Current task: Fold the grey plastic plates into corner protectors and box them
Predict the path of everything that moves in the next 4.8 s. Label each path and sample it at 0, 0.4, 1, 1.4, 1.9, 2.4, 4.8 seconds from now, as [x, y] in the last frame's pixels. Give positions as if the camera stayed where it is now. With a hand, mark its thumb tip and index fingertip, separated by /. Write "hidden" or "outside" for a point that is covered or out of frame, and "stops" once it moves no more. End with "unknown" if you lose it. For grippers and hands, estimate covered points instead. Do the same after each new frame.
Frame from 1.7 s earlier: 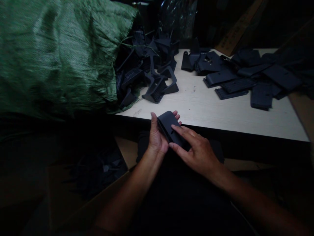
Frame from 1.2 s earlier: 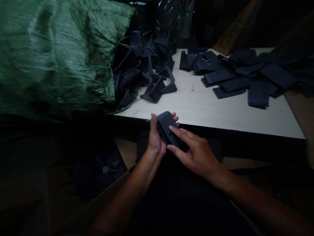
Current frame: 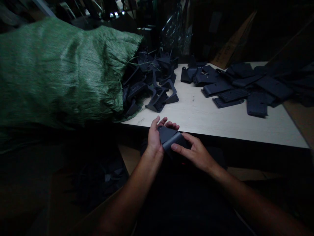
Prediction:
grey plastic plate with keyhole: [178, 144] [178, 143] [182, 149] [190, 151] [188, 135] [191, 140] [176, 151]
left hand: [160, 117]/[165, 120] [166, 115]/[169, 122] [165, 114]/[169, 118] [173, 120]/[181, 133] [173, 128]/[173, 131] [174, 133]/[180, 135] [167, 128]/[166, 127]
right hand: [172, 145]/[172, 139] [176, 151]/[176, 141] [195, 143]/[190, 146] [200, 136]/[199, 150] [207, 117]/[204, 123] [200, 151]/[189, 149] [226, 181]/[221, 182]

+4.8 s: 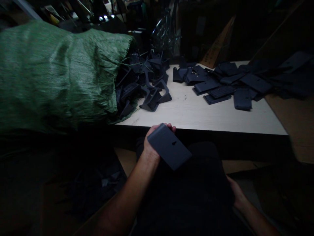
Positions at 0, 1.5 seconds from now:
grey plastic plate with keyhole: [170, 146] [168, 138]
right hand: [220, 172]/[216, 174] [174, 136]/[170, 136]

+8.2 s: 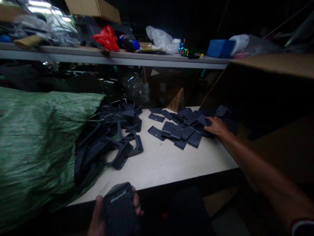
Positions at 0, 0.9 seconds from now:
ribbed grey plastic bracket: [120, 210] [136, 190]
grey plastic plate with keyhole: [204, 121] [152, 171]
left hand: [110, 192]/[132, 189] [116, 176]/[136, 169]
right hand: [205, 126]/[206, 118] [154, 182]/[153, 164]

